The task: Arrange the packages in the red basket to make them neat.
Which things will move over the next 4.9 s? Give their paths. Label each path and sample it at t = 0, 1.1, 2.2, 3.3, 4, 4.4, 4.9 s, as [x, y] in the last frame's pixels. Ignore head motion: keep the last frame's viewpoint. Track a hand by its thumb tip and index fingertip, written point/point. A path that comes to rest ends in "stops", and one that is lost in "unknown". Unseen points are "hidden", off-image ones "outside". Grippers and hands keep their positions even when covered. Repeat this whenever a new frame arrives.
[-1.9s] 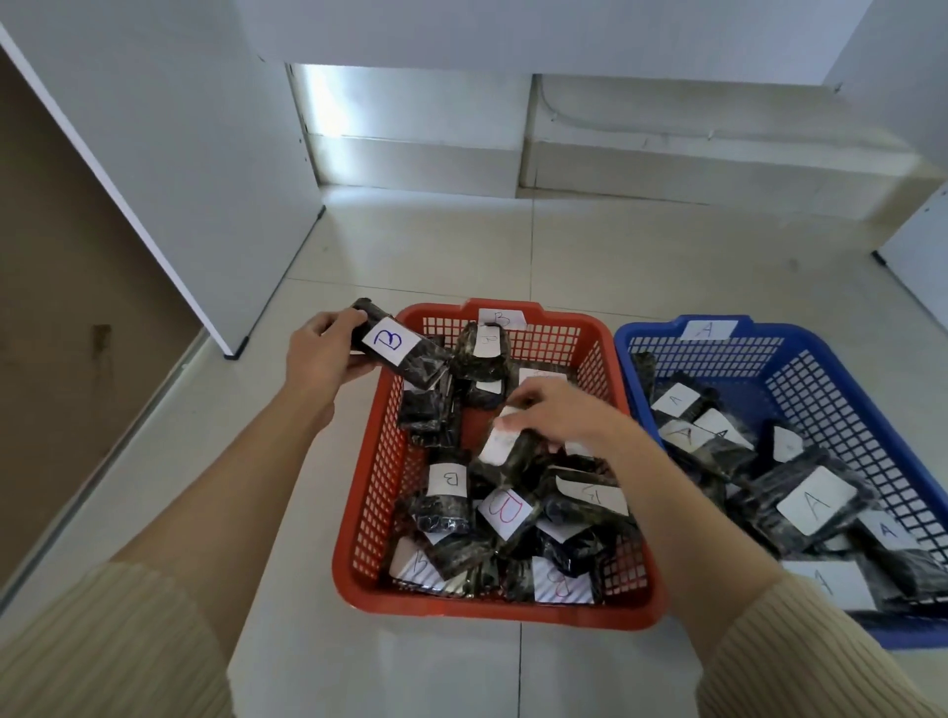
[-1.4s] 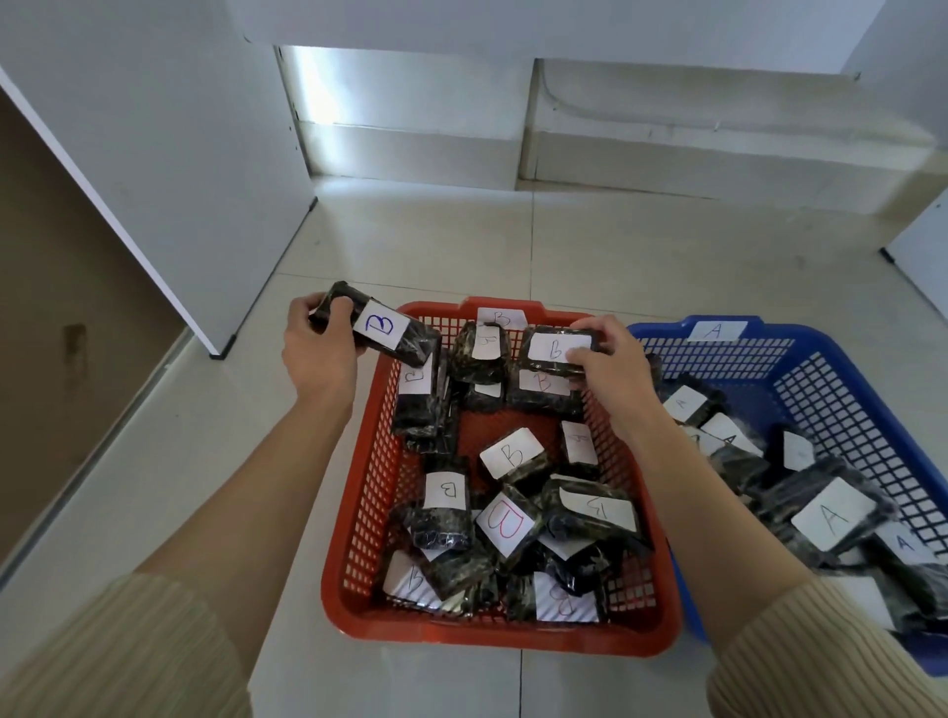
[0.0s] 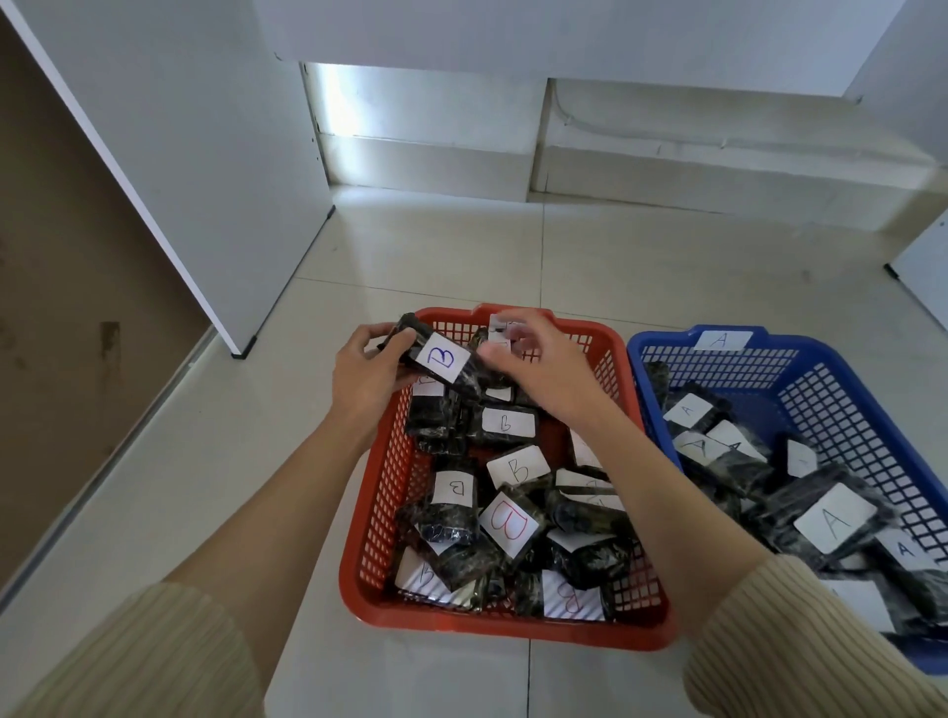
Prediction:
long black package with blue B label: [443, 357] [427, 367] [426, 360] stops
dark package with wide white B label: [518, 469] [518, 469] [518, 469] [529, 470] [525, 414] [530, 418] [499, 398]
small narrow package with white B label: [585, 452] [585, 452] [585, 452] hidden [596, 366] [593, 375] [576, 388]
left hand: [409, 330]/[401, 326] [390, 367]/[410, 381] [385, 366]/[406, 384] [510, 469]/[498, 460] [510, 388]/[525, 374] [533, 416]/[553, 385] [493, 414]/[522, 369]
right hand: [483, 345]/[494, 320] [414, 403]/[418, 346] [417, 392]/[429, 345] [562, 413]/[567, 371] [584, 366]/[593, 336] [575, 381]/[574, 342] [563, 402]/[565, 355]

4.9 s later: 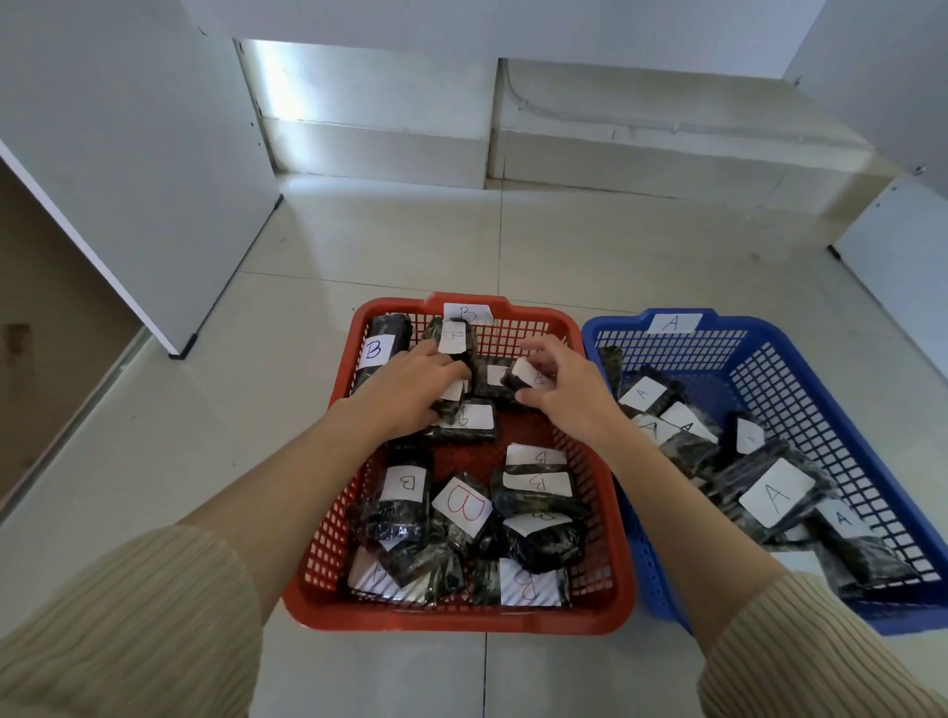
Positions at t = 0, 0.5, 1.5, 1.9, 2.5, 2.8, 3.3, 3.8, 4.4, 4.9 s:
long black package with blue B label: [379, 351] [379, 351] [379, 351] [379, 351] [379, 351] [379, 351] [379, 351] [379, 351] [385, 347] [401, 336]
small narrow package with white B label: [527, 376] [492, 391] [480, 401] [479, 402] [481, 397] [478, 394] [477, 405] [478, 406] [485, 400] [485, 402]
left hand: [445, 407]/[475, 359] [446, 415]/[465, 367] [441, 414]/[457, 350] [441, 412]/[454, 355] [440, 413]/[448, 356] [439, 413]/[447, 357] [439, 411]/[447, 351] [443, 409]/[445, 348] [404, 360]/[378, 333] [398, 360]/[375, 336]
right hand: [515, 391]/[516, 343] [490, 419]/[482, 362] [483, 397]/[494, 382] [481, 411]/[488, 386] [494, 416]/[501, 394] [487, 398]/[498, 392] [480, 413]/[493, 385] [470, 413]/[487, 380] [485, 368]/[502, 353] [506, 372]/[511, 359]

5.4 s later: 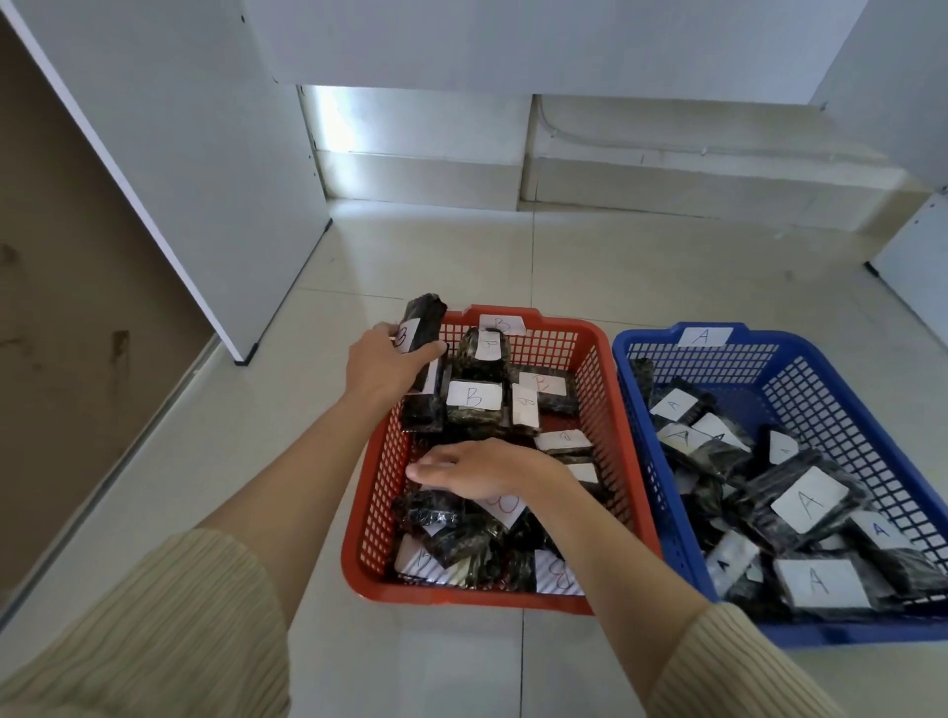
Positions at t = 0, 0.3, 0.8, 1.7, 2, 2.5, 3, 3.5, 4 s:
long black package with blue B label: [415, 333] [408, 345] [434, 375] [424, 478] [424, 478] [424, 478] [424, 478] hidden hidden
long black package with B label: [436, 502] [436, 503] [552, 400] [500, 438] [440, 445] [449, 444] [449, 458] stops
shiny black package with blue B label: [449, 536] [449, 536] [449, 536] [449, 536] [449, 536] [449, 536] [434, 523] [456, 443] [445, 434]
left hand: [444, 338]/[402, 328] [436, 340]/[400, 337] [451, 372]/[431, 344] [401, 384]/[394, 366] [394, 387]/[383, 364] [406, 388]/[389, 363] [398, 388]/[387, 364] [391, 385]/[386, 369] [400, 383]/[397, 357]
right hand: [406, 460]/[414, 460] [407, 466]/[405, 469] [536, 395]/[516, 367] [500, 436]/[487, 409] [439, 424]/[437, 405] [449, 462]/[456, 411] [412, 536]/[454, 496] [469, 448]/[483, 428] [467, 452]/[461, 409]

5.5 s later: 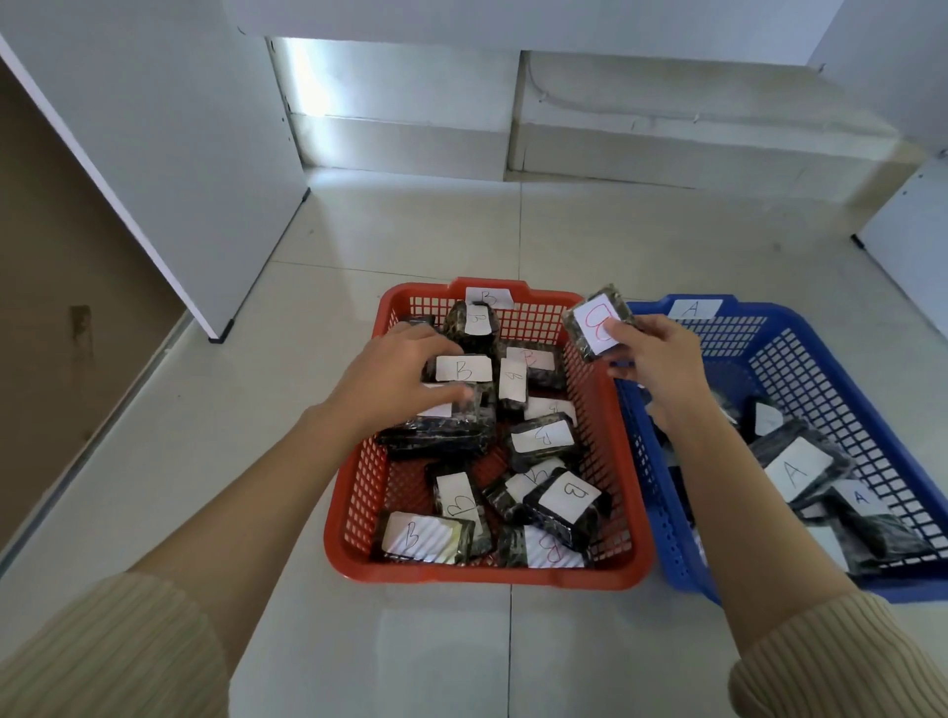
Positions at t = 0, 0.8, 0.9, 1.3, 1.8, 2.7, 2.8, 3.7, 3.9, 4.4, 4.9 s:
small narrow package with white B label: [512, 383] [539, 356] [542, 353] [554, 340] [490, 306] [475, 352] stops
square dark package with large red B label: [598, 323] [658, 319] [661, 319] [630, 329] [561, 350] [523, 364] stops
small dark package with faint red B label: [550, 410] [562, 413] [554, 411] [546, 399] [546, 399] hidden hidden [547, 368] [553, 391] [540, 392] [550, 406]
left hand: [476, 387]/[465, 344] [547, 412]/[560, 392] [560, 411]/[564, 388] [559, 334]/[544, 329] [491, 291]/[483, 281] [477, 333]/[494, 323] [478, 333]/[494, 323] [474, 334]/[489, 324] stops
right hand: [605, 323]/[613, 320] [653, 322]/[654, 323] [657, 319]/[657, 322] [625, 325]/[628, 308] [565, 331]/[558, 325] [572, 362]/[555, 355] [574, 386]/[554, 377] [543, 373]/[538, 350] [542, 409]/[546, 380] [533, 414]/[531, 380] [532, 389]/[534, 347]

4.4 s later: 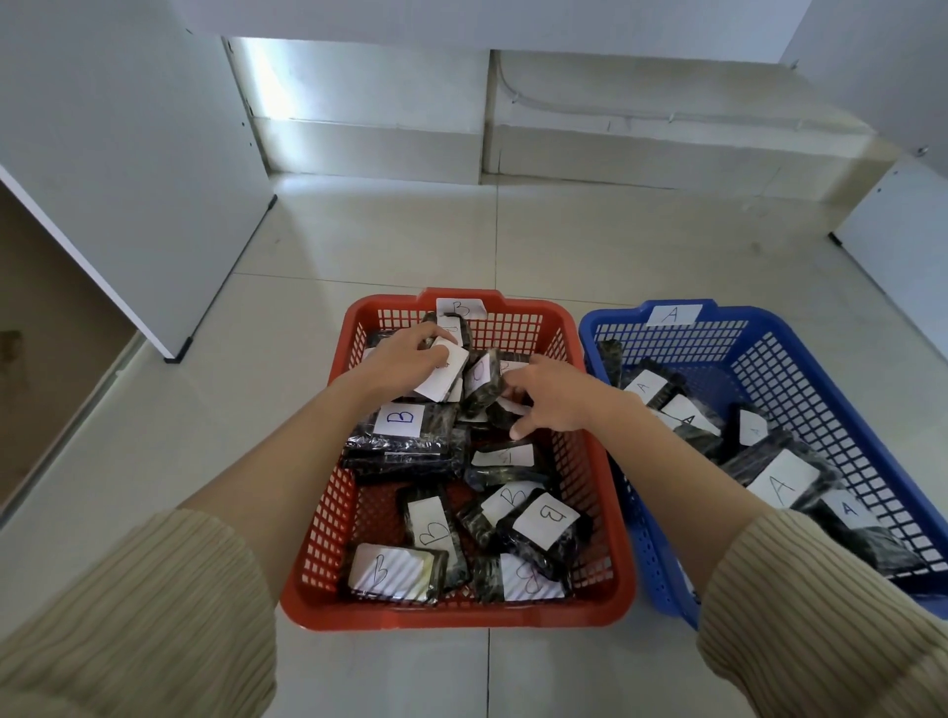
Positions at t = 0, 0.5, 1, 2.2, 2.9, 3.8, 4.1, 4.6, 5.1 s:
small narrow package with white B label: [440, 370] [439, 369] [441, 371] [462, 355] [490, 386] [488, 399] stops
square dark package with large red B label: [481, 380] [487, 382] [500, 388] [534, 404] stops
dark olive package with narrow B label: [504, 463] [504, 463] [504, 463] [504, 463] [504, 463] [503, 461] [500, 465] [505, 362] [510, 356]
small dark package with faint red B label: [514, 409] [527, 428] stops
left hand: [444, 350]/[459, 339] [441, 350]/[454, 338] [445, 351]/[459, 339] [463, 347]/[466, 319] [359, 357]/[333, 341] [350, 358]/[349, 354] [350, 358]/[348, 356] [351, 348]/[349, 350] [354, 321]/[351, 331]
right hand: [508, 431]/[506, 394] [505, 405]/[508, 359] [513, 377]/[496, 342] [494, 360]/[490, 338] [498, 369]/[499, 349] [519, 483]/[526, 446] [518, 479]/[519, 447] [513, 385]/[514, 355] [532, 368]/[510, 328]

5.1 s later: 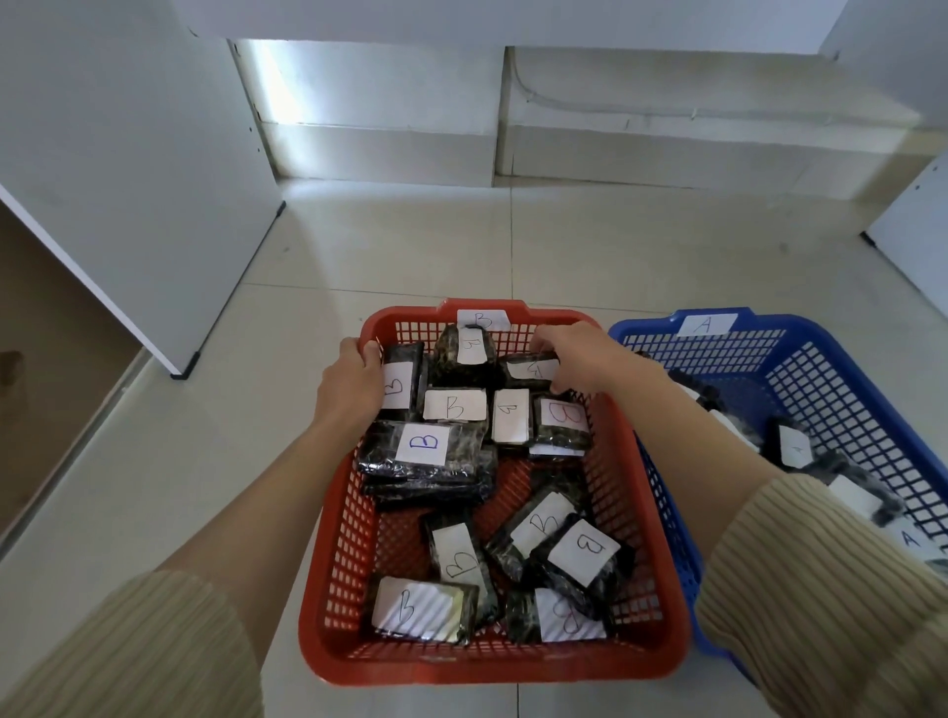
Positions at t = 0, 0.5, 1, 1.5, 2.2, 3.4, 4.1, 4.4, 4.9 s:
thick black package with B label: [584, 558] [584, 558] [601, 408] [638, 379] [585, 388] [634, 390] [643, 387] [643, 386] [542, 491]
slim dark package with long B label: [538, 527] [538, 527] [538, 527] [563, 498] [431, 420] [411, 429] [411, 429] [411, 429] [428, 417]
flat black package with B label: [560, 483] [560, 483] [560, 483] [560, 483] [560, 483] [555, 515] [543, 499] [556, 484] hidden
left hand: [368, 336]/[365, 345] [367, 359]/[368, 355] [519, 408]/[517, 405] [563, 510]/[556, 437] [446, 433]/[432, 395] [531, 534]/[599, 492] [565, 526]/[549, 468] [577, 502]/[556, 465] [445, 424]/[427, 388]
right hand: [557, 384]/[532, 340] [518, 527]/[543, 497] [584, 447]/[580, 356] [610, 413]/[640, 335] [557, 422]/[582, 344] [609, 423]/[637, 343] [617, 417]/[650, 340] [620, 421]/[641, 347] [514, 519]/[553, 434]

